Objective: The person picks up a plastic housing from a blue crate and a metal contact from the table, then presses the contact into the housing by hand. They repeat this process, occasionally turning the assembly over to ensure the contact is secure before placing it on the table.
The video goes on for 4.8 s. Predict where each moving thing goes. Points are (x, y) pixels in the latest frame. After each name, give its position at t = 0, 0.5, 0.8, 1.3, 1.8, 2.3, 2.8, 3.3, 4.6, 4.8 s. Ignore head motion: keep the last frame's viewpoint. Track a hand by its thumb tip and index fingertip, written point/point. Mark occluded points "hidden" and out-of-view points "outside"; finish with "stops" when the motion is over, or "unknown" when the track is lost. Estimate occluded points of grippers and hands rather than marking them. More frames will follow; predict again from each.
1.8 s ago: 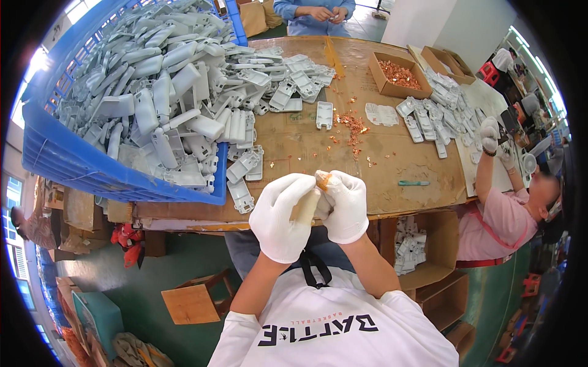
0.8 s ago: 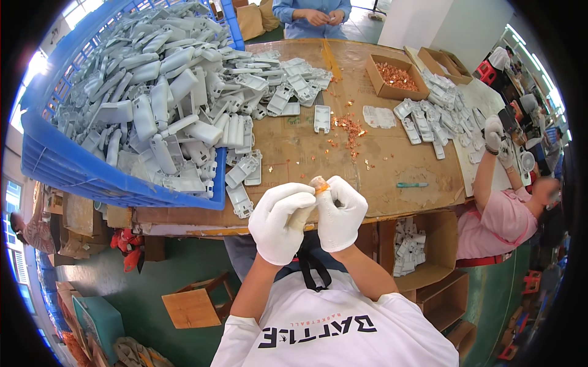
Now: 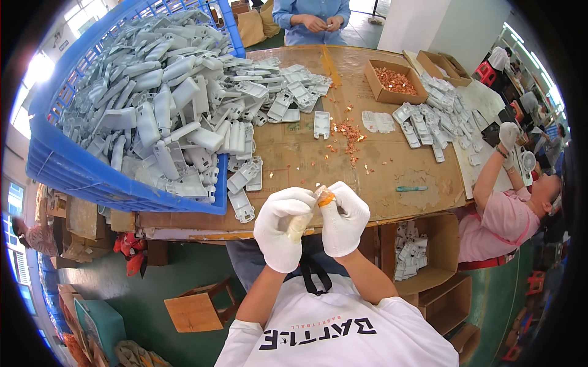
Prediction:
left hand: (311, 212)/(303, 211) (326, 220)/(324, 214) (329, 224)/(326, 219) (327, 224)/(328, 212) (335, 246)/(342, 215) (322, 234)/(315, 208) (333, 214)/(327, 191) (344, 219)/(348, 195) (235, 320)/(220, 316) (242, 326)/(209, 318)
right hand: (318, 193)/(324, 204) (331, 203)/(324, 193) (333, 205)/(333, 207) (335, 197)/(334, 204) (343, 196)/(345, 200) (341, 201)/(350, 213) (367, 173)/(316, 149) (383, 181)/(314, 144) (246, 251)/(197, 268) (237, 299)/(174, 295)

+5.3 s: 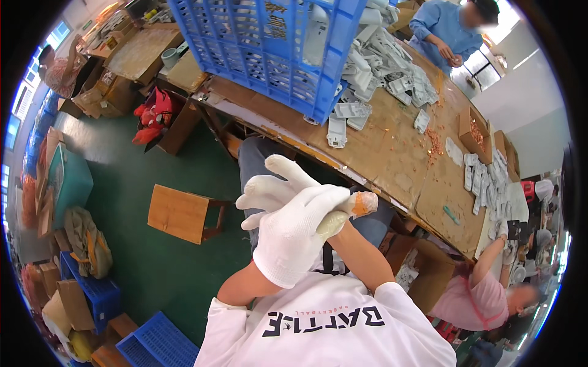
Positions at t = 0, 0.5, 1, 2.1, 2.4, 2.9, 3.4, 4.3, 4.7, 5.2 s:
white plastic housing: (353, 110) (353, 110) (353, 110) (353, 110) (353, 110) (353, 110) (353, 110) (355, 110) (368, 130) (383, 148)
left hand: (332, 218)/(343, 190) (345, 173)/(358, 150) (359, 171)/(373, 153) (379, 184)/(389, 174) (380, 189)/(391, 171) (362, 141)/(370, 134) (381, 141)/(390, 126) (345, 109)/(344, 103) (369, 132)/(367, 116) (380, 151)/(387, 128)
right hand: (322, 194)/(263, 173) (396, 156)/(321, 112) (413, 158)/(354, 114) (422, 156)/(392, 172) (416, 148)/(389, 168) (420, 170)/(410, 182) (410, 171)/(407, 166) (422, 142)/(420, 143) (420, 144)/(419, 143) (420, 148)/(419, 145)

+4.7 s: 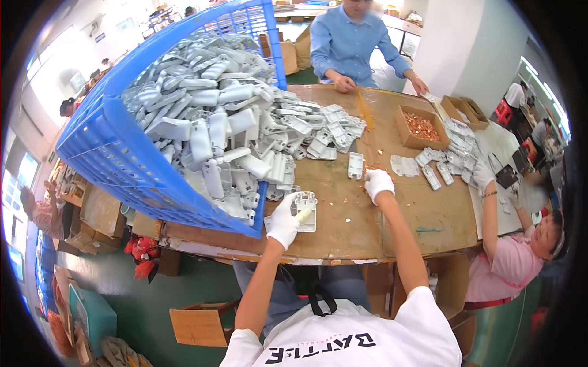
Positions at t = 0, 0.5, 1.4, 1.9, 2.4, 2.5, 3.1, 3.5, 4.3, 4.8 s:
white plastic housing: (306, 211) (327, 221) (330, 215) (325, 222) (325, 234) (327, 235) (327, 234) (332, 225) (329, 227) (327, 228)
small copper contact: hidden (367, 170) (327, 204) (328, 212) (328, 223) (331, 223) (329, 223) hidden hidden hidden
left hand: (308, 212)/(301, 196) (326, 222)/(322, 199) (328, 218)/(323, 197) (324, 225)/(322, 205) (326, 240)/(320, 215) (328, 244)/(323, 217) (334, 238)/(322, 214) (335, 247)/(328, 235) (322, 243)/(321, 239) (331, 250)/(330, 243)
right hand: (369, 181)/(368, 180) (371, 185)/(369, 182) (341, 211)/(337, 204) (333, 213)/(332, 203) (329, 225)/(328, 218) (332, 226)/(331, 219) (329, 226)/(327, 223) (334, 222)/(333, 219) (333, 226)/(337, 220) (334, 225)/(339, 221)

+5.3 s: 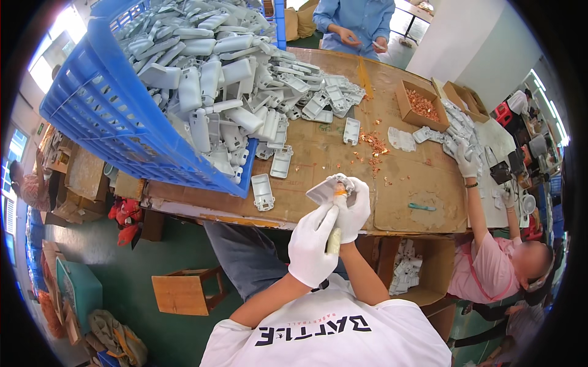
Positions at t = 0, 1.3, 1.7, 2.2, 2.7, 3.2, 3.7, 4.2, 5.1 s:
white plastic housing: (326, 190) hidden (316, 208) (311, 225) (310, 227) (311, 214) (307, 217) (310, 214) (376, 176)
left hand: (334, 232)/(335, 210) (320, 201)/(320, 188) (314, 208)/(305, 188) (306, 221)/(302, 207) (308, 227)/(304, 214) (307, 216)/(305, 198) (300, 207)/(298, 193) (303, 200)/(305, 191) (310, 204)/(306, 177)
right hand: (339, 185)/(345, 181) (327, 171)/(327, 165) (320, 190)/(318, 182) (313, 213)/(313, 205) (314, 218)/(313, 212) (317, 207)/(317, 198) (313, 207)/(309, 197) (315, 204)/(313, 193) (380, 180)/(381, 179)

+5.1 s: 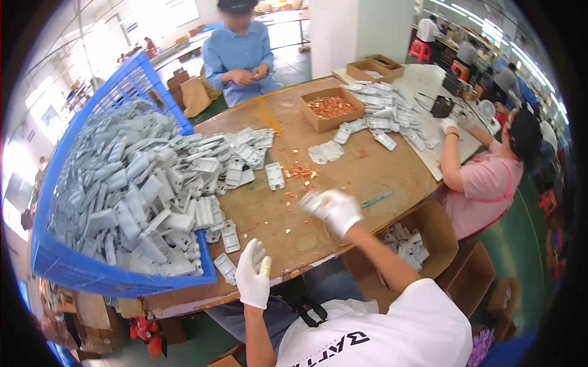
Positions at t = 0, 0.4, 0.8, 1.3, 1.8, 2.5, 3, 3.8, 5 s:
white plastic housing: (315, 204) (388, 132) (368, 141) (384, 156) stops
white plastic housing: (227, 269) (227, 269) (227, 269) (227, 269) (227, 269) (227, 269) (249, 269) (252, 256) (262, 255)
left hand: (268, 261)/(253, 241) (200, 322)/(111, 299) (176, 335)/(114, 326) (184, 359)/(146, 352) (149, 336)/(127, 322) (261, 277)/(256, 265) (252, 264)/(246, 256) (247, 247)/(241, 242) (258, 241)/(253, 232)
right hand: (325, 202)/(326, 200) (388, 133)/(392, 126) (367, 150)/(363, 141) (359, 163)/(350, 156) (273, 238)/(264, 236) (266, 235)/(262, 233) (270, 230)/(269, 231) (272, 233)/(272, 231) (261, 242)/(256, 241)

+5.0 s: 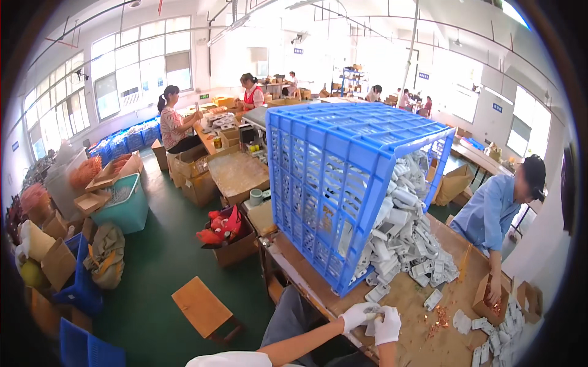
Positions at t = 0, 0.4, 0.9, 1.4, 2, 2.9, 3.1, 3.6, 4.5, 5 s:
white plastic housing: (373, 323) (376, 318) (376, 318) (375, 323) (371, 326) (375, 316) (378, 318) (379, 331) (381, 329) (386, 332)
left hand: (377, 314)/(380, 307) (373, 319)/(379, 307) (378, 320)/(382, 308) (372, 321)/(378, 311) (373, 319)/(376, 313) (376, 310)/(377, 306) (381, 310)/(382, 307) (353, 323)/(358, 314) outside (243, 310)/(236, 298)
right hand: (380, 317)/(381, 313) (383, 320)/(384, 315) (383, 319)/(384, 315) (381, 319)/(383, 314) (379, 323)/(379, 318) (376, 320)/(379, 312) (378, 325)/(379, 318) (392, 329)/(385, 330) (389, 323)/(381, 327) (386, 328)/(383, 330)

